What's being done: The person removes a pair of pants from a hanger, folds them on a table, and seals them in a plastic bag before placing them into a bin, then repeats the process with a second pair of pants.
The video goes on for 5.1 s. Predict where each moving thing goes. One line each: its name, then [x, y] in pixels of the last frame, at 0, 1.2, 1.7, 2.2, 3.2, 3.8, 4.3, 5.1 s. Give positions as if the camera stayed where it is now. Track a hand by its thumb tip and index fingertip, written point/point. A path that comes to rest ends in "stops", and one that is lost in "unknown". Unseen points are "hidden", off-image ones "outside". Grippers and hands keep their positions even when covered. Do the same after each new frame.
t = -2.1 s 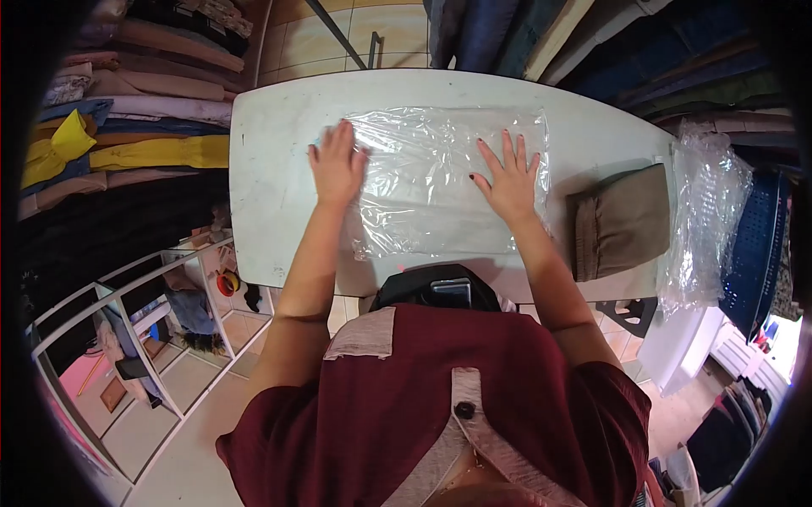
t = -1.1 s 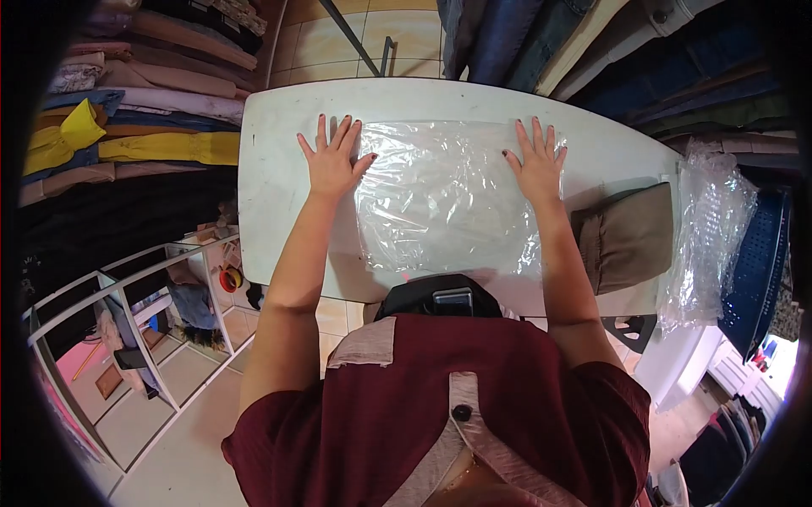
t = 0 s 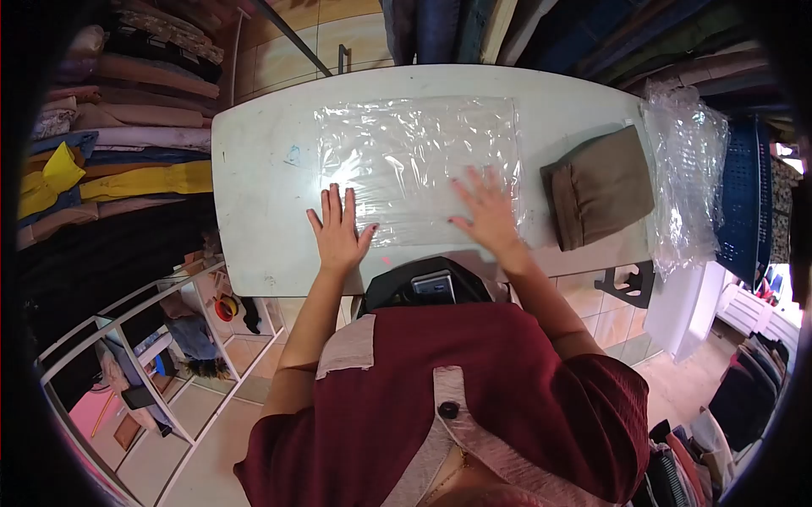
clear plastic bag: [420, 169] [420, 169] [420, 169] [391, 171] [418, 184] [415, 189] [400, 183] [401, 205]
folded olive-brown pants: [599, 186] [599, 186] [599, 186] [600, 184] [586, 179] [580, 175] [582, 186] [498, 230]
left hand: [371, 224]/[344, 190] [325, 266]/[311, 243] [355, 219]/[336, 192] [311, 210]/[304, 186] [575, 208]/[558, 188] [491, 194]/[471, 170] [438, 241]/[432, 211] [417, 241]/[429, 213]
right hand: [455, 218]/[457, 181] [466, 232]/[467, 202] [464, 234]/[468, 204] [582, 190]/[598, 179] [607, 200]/[618, 188] [590, 223]/[591, 197] [597, 240]/[602, 217] [537, 283]/[530, 261]

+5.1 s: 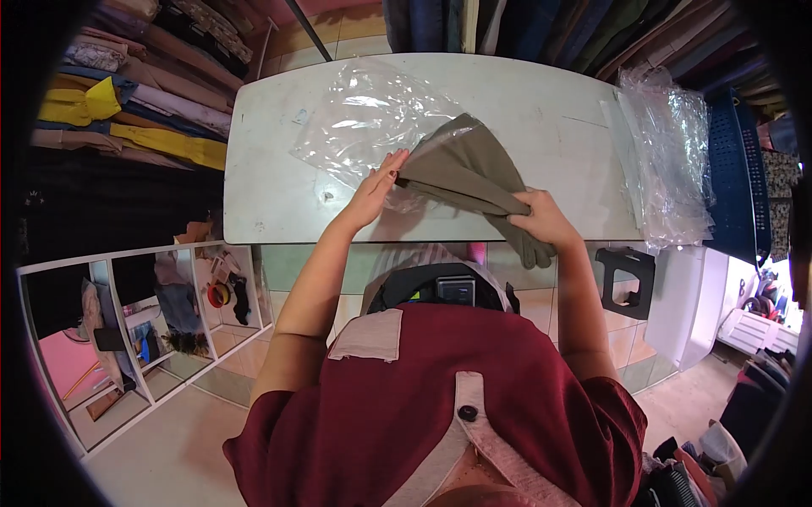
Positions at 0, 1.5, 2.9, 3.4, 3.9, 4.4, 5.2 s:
clear plastic bag: [378, 127] [388, 131] [404, 124] [404, 123] [405, 118] stops
folded olive-brown pants: [472, 177] [394, 138] [409, 120] stops
left hand: [392, 171]/[407, 152] [370, 211]/[354, 185] [379, 212]/[384, 183] [383, 226]/[384, 184] [368, 181]/[373, 169] [375, 167]/[376, 169] [341, 182]/[341, 174]
right hand: [511, 223]/[503, 204] [419, 207]/[401, 171] [483, 206]/[465, 190] [465, 196]/[453, 190] [470, 174]/[462, 174] [428, 209]/[412, 196] [438, 184]/[424, 173]

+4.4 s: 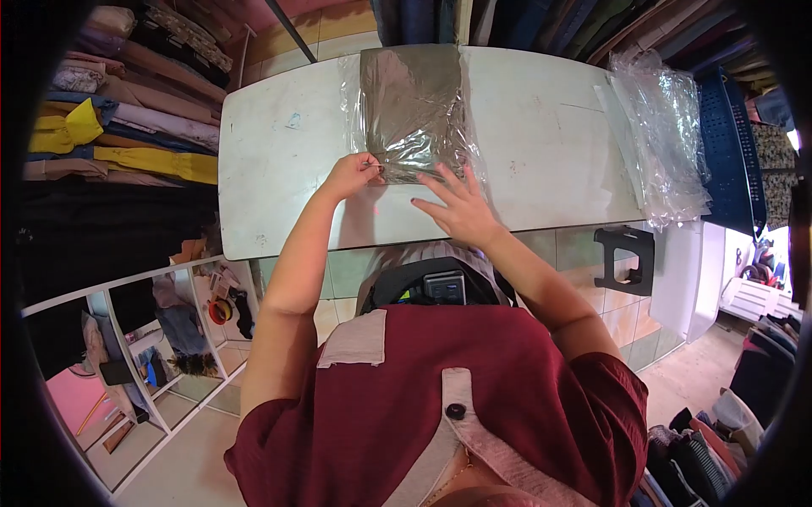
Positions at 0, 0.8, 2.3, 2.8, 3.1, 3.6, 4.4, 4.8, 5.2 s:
clear plastic bag: [411, 114] [407, 114] [410, 111] [413, 105] [451, 113] [484, 164] [487, 176] [494, 181] [507, 214]
folded olive-brown pants: [412, 114] [414, 114] [414, 112] [416, 106] [451, 113] [485, 157] [487, 171] [494, 177] [505, 208]
left hand: [378, 168]/[378, 170] [344, 186]/[343, 177] [413, 191]/[409, 152] [411, 176]/[416, 147] [416, 154]/[416, 134] [408, 155]/[421, 156] [423, 156]/[411, 174] [428, 180]/[416, 195] [445, 224]/[438, 226]
right hand: [440, 207]/[423, 195] [446, 180]/[431, 170] [459, 184]/[443, 168] [454, 167]/[437, 154] [514, 113]/[511, 89] [536, 142]/[561, 112] [520, 158]/[531, 128] [545, 167]/[560, 140] [553, 198]/[563, 174]

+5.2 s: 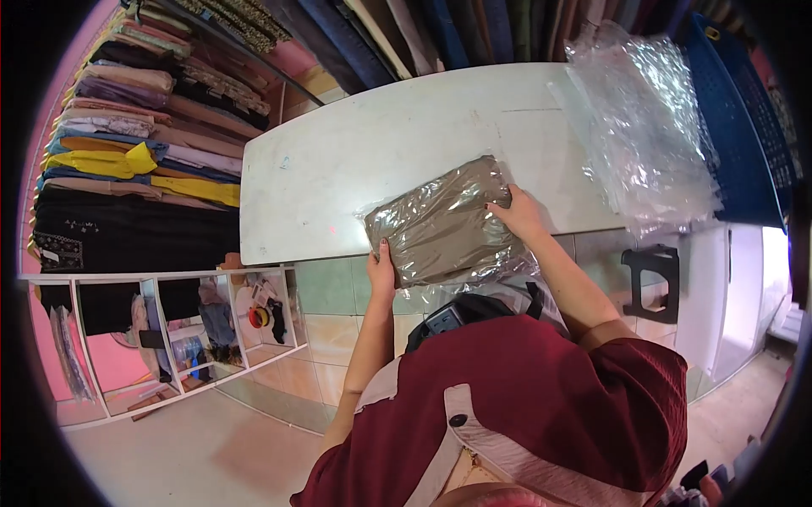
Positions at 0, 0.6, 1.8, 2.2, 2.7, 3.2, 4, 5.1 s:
clear plastic bag: [444, 229] [490, 343] [755, 299] [727, 254] [708, 254] [708, 264] [709, 252] [726, 258]
folded olive-brown pants: [441, 224] [490, 343] [755, 300] [727, 254] [708, 254] [708, 264] [709, 253] [726, 258]
left hand: [383, 241]/[388, 244] [438, 355]/[442, 355] [775, 270]/[770, 256] [747, 255]/[748, 249] [733, 254]/[731, 247] [730, 257]/[732, 248] [701, 257]/[696, 245] [704, 264]/[704, 261]
right hand: [489, 210]/[508, 184] [523, 342]/[538, 319] [749, 345]/[747, 340] [714, 285]/[705, 288] [699, 279]/[692, 283] [701, 289]/[698, 293] [729, 245]/[732, 235] [732, 276]/[734, 268]

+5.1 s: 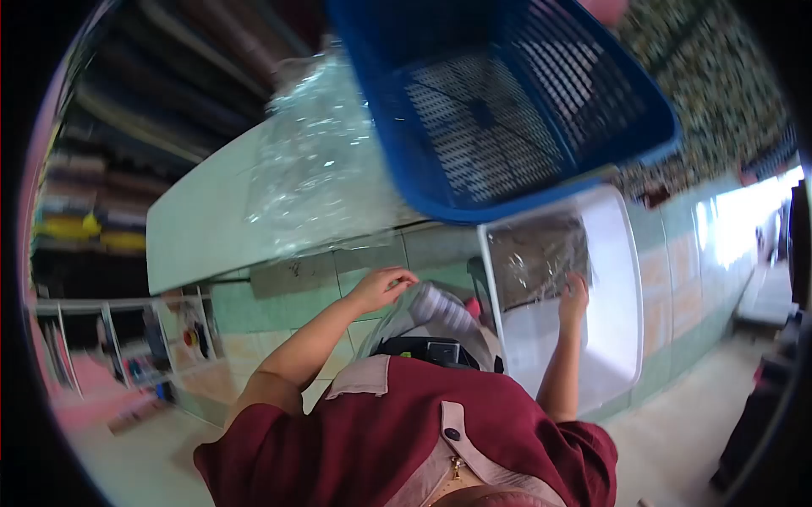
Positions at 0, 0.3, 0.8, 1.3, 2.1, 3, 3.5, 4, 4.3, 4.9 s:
gray corduroy pants: hidden hidden [148, 158] [148, 158] [148, 158] [137, 100] [118, 114] [109, 161] [189, 147] [199, 245]
black clip hanger: hidden hidden hidden hidden hidden [78, 86] [66, 93] hidden [43, 163] [147, 220]
left hand: [405, 286]/[412, 281] [311, 358]/[308, 353] [288, 386]/[290, 386] [236, 348]/[238, 348] [156, 270]/[158, 268] [156, 270]/[157, 268] [155, 268]/[156, 267] [163, 218]/[148, 199] [185, 213]/[185, 200] [152, 260]/[143, 247]
right hand: [567, 286]/[570, 274] [493, 263]/[484, 254] [230, 258]/[223, 258] [183, 206]/[178, 207] [55, 151]/[59, 141] [70, 84]/[75, 84] unknown

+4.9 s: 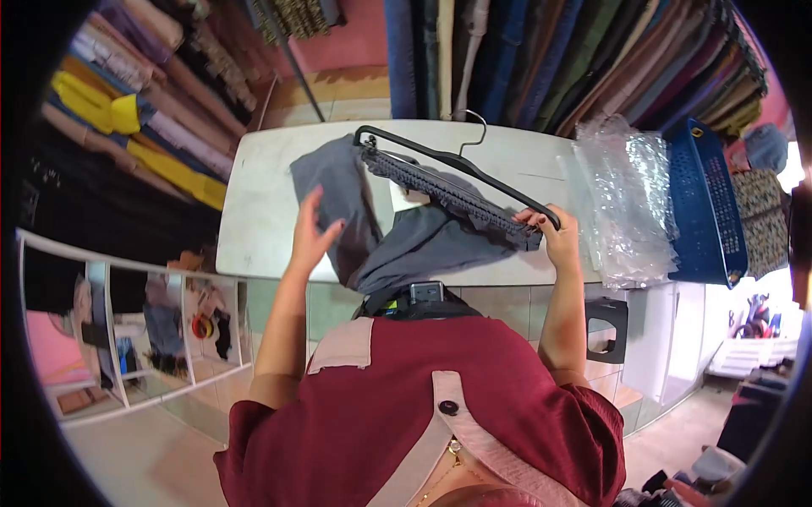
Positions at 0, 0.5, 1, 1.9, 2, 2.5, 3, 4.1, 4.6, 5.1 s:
gray corduroy pants: [412, 228] [401, 221] [400, 215] [412, 212] [410, 215] [408, 215] [398, 207] [398, 207] [398, 207] [385, 210]
black clip hanger: [457, 162] [422, 221] [423, 225] [395, 140] [396, 144] [408, 146] [402, 98] hidden hidden hidden
left hand: [343, 225]/[324, 194] [350, 222]/[351, 208] [355, 221]/[352, 213] [316, 170]/[310, 166] [316, 171]/[311, 169] [320, 165]/[316, 164] [311, 132]/[320, 127] [313, 214]/[310, 199] [311, 215]/[310, 200] [358, 226]/[364, 177]
right hand: [535, 213]/[532, 223] [493, 237]/[497, 230] [494, 252]/[501, 237] [508, 157]/[510, 131] [503, 157]/[504, 133] [503, 172]/[516, 164] [522, 97]/[510, 97] unknown

